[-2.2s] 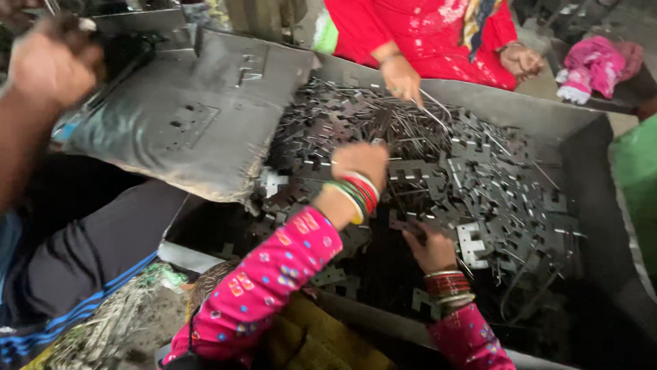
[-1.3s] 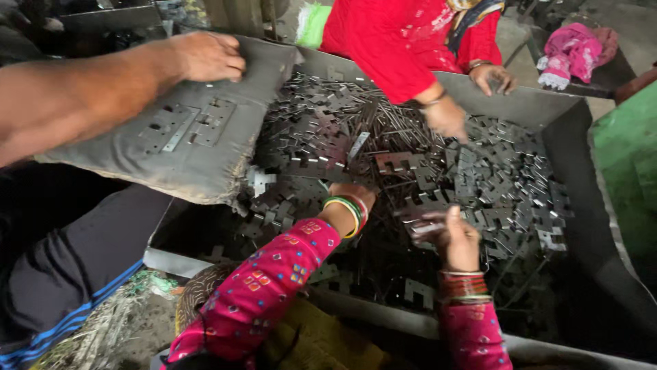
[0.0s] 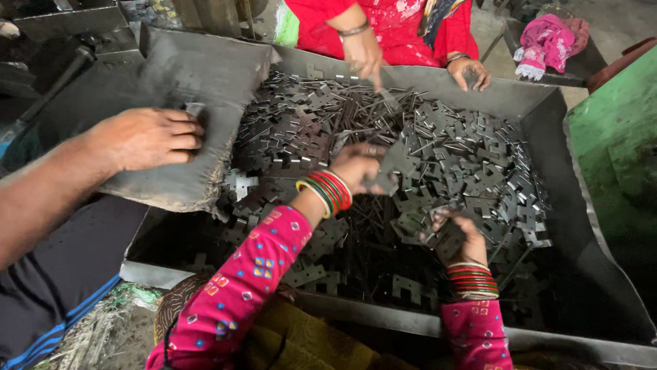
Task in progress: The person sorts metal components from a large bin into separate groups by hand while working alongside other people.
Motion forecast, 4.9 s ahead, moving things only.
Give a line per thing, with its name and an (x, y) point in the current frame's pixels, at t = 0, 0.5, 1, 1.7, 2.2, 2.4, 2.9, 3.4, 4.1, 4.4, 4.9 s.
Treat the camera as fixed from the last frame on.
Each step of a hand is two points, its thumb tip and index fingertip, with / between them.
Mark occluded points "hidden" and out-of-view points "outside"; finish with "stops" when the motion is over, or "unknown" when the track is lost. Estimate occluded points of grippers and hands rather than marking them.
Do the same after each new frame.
steel hinge piece: hidden hidden hidden hidden hidden (364, 201) (380, 175) (413, 204) (388, 181) (237, 101) (180, 131)
notched steel hinge leaf: hidden hidden hidden (452, 234) (366, 241) (386, 233) (384, 231) (419, 241) hidden hidden hidden
left hand: (377, 171)/(386, 152) (367, 181)/(368, 178) (198, 97)/(189, 91) (331, 228)/(325, 224) (354, 211)/(350, 203) (381, 187)/(376, 181) (386, 171)/(387, 161) (420, 218)/(397, 201) (380, 181)/(384, 165) (224, 116)/(228, 121) (345, 174)/(332, 166)
right hand: (456, 218)/(444, 211) (391, 228)/(405, 215) (402, 244)/(408, 223) (498, 216)/(452, 209) (373, 249)/(374, 241) (383, 244)/(390, 232) (384, 242)/(389, 232) (428, 212)/(411, 213) (412, 242)/(415, 225) (432, 213)/(438, 208) (452, 212)/(453, 207)

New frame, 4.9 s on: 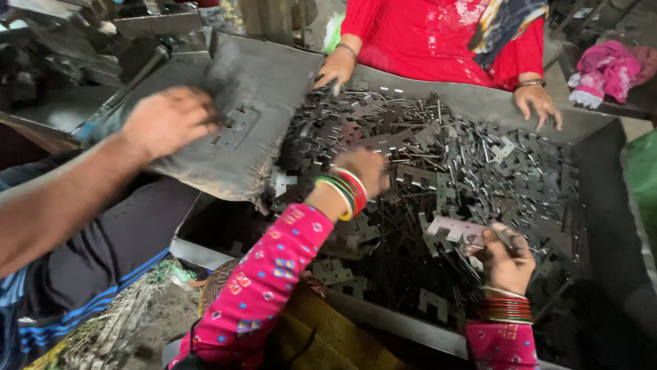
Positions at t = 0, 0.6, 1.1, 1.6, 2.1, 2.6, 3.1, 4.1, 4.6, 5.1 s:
steel hinge piece: (457, 230) (443, 249) (443, 226) (435, 234) (325, 180) (222, 130) (222, 130) hidden hidden hidden
steel hinge piece: hidden hidden hidden hidden hidden hidden hidden (411, 198) (330, 83) (288, 74)
left hand: (384, 182)/(371, 174) (358, 235)/(358, 218) (412, 186)/(414, 183) (436, 238)/(418, 228) (312, 118)/(312, 121) (328, 122)/(312, 120) (378, 240)/(377, 228) (429, 179)/(412, 169) (328, 85)/(321, 88) (280, 66)/(276, 66)
right hand: (491, 233)/(492, 229) (440, 236)/(439, 238) (425, 225)/(426, 222) (446, 225)/(426, 223) (457, 270)/(474, 258) (475, 246)/(483, 241) (481, 251)/(488, 247) (398, 275)/(400, 271) (380, 292)/(393, 283) (374, 294)/(384, 284)

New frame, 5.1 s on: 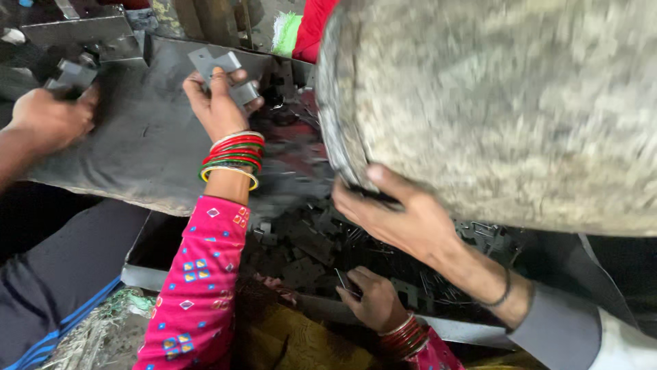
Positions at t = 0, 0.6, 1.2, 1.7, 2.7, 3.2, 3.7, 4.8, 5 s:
steel hinge piece: (223, 77) (399, 201) (253, 91) (183, 136) stops
shiny steel hinge piece: hidden hidden hidden hidden hidden (388, 173) (408, 205) (152, 135) (152, 135)
notched steel hinge leaf: hidden hidden hidden hidden hidden hidden hidden (411, 233) (466, 204)
left hand: (214, 69)/(210, 70) (409, 199)/(404, 192) (242, 115)/(241, 118) (344, 159)/(339, 155) (364, 214)/(362, 209) (381, 156)/(384, 153) (392, 220)/(392, 210) (353, 168)/(353, 165) (350, 200)/(348, 200)
right hand: (340, 291)/(348, 279) (436, 242)/(425, 236) (398, 245)/(406, 236) (385, 238)/(391, 231) (388, 251)/(389, 251) (458, 230)/(455, 224) (421, 219)/(407, 222) (437, 223)/(434, 211) (485, 231)/(482, 209)

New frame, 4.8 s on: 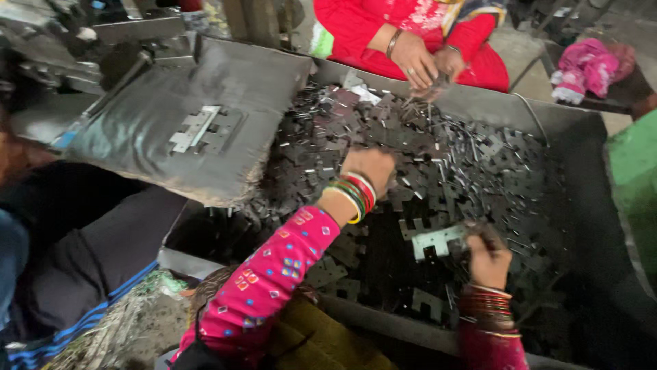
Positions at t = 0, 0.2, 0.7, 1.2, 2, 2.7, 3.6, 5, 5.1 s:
notched steel hinge leaf: (439, 243) (501, 217) (397, 250) (427, 238) (469, 241) hidden hidden hidden hidden
steel hinge piece: hidden hidden hidden (432, 170) (447, 222) (181, 136) (189, 133) stops
steel hinge piece: hidden hidden hidden hidden hidden hidden hidden (436, 216) (430, 196)
left hand: (383, 172)/(383, 170) (378, 205)/(376, 204) (375, 201)/(376, 200) (427, 161)/(428, 164) (437, 221)/(436, 214) (226, 116)/(225, 112) (350, 208)/(345, 200) (424, 229)/(424, 216) (418, 208)/(418, 197)
right hand: (469, 235)/(466, 223) (521, 247)/(519, 224) (391, 252)/(397, 245) (416, 245)/(417, 240) (461, 237)/(460, 233) (447, 242)/(451, 236) (521, 234)/(505, 236) (456, 232)/(453, 231) (438, 235)/(445, 225)

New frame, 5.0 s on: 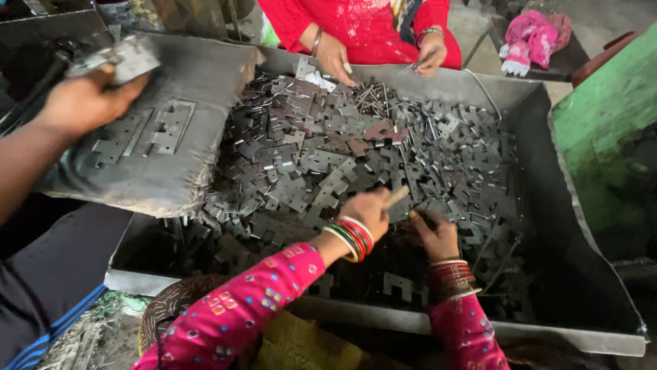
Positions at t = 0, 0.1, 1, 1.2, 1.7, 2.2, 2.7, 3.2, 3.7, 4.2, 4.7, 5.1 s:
steel hinge piece: (395, 197) (388, 179) hidden hidden hidden hidden hidden hidden hidden hidden hidden hidden
notched steel hinge leaf: hidden hidden (477, 188) (447, 221) hidden hidden hidden hidden hidden hidden hidden hidden
steel hinge piece: hidden hidden hidden hidden hidden hidden hidden (388, 199) (372, 190) (197, 90) (158, 127) hidden
notched steel hinge leaf: hidden hidden hidden hidden hidden hidden hidden hidden hidden hidden (408, 221) (464, 241)
left hand: (385, 212)/(384, 199) (377, 191)/(376, 180) (332, 139)/(333, 133) (284, 117)/(286, 123) (162, 110)/(161, 112) (313, 223)/(317, 214) (329, 225)/(323, 214) (396, 216)/(385, 215) (364, 197)/(362, 187) (195, 98)/(196, 103) (331, 158)/(326, 152) (279, 203)/(278, 197)
right hand: (416, 211)/(414, 210) (400, 215)/(406, 205) (472, 215)/(478, 206) (452, 218)/(442, 211) (368, 279)/(367, 259) (373, 278)/(375, 263) (391, 242)/(391, 237) (417, 219)/(394, 219) (376, 287)/(388, 263) (391, 239)/(399, 231) (429, 220)/(425, 220) (491, 223)/(467, 208)

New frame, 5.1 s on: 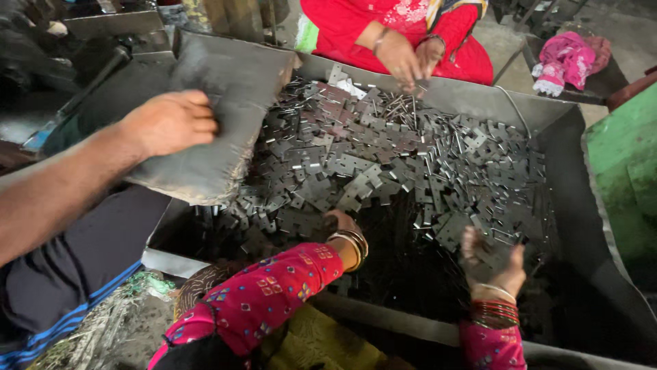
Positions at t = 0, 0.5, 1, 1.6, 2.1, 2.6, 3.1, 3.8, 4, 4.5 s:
notched steel hinge leaf: (491, 257) (382, 255) (448, 235) (414, 248) hidden hidden hidden hidden hidden hidden
steel hinge piece: hidden hidden (380, 181) (414, 219) (168, 125) hidden hidden hidden hidden hidden
notched steel hinge leaf: hidden hidden hidden hidden hidden (448, 232) (469, 251) (461, 230) (478, 245) (420, 233)
shiny steel hinge piece: hidden hidden hidden hidden hidden hidden hidden (397, 190) (400, 170) (402, 201)
left hand: (306, 202)/(304, 195) (356, 213)/(357, 210) (389, 152)/(385, 154) (407, 239)/(403, 227) (213, 109)/(211, 109) (366, 200)/(363, 197) (332, 199)/(323, 184) (392, 177)/(393, 160) (402, 152)/(405, 157) (395, 207)/(394, 199)
right hand: (521, 241)/(496, 224) (382, 267)/(390, 255) (432, 240)/(432, 235) (424, 231)/(408, 228) (435, 253)/(445, 247) (483, 229)/(482, 232) (496, 222)/(464, 225) (446, 227)/(447, 228) (511, 225)/(490, 227) (407, 237)/(412, 230)

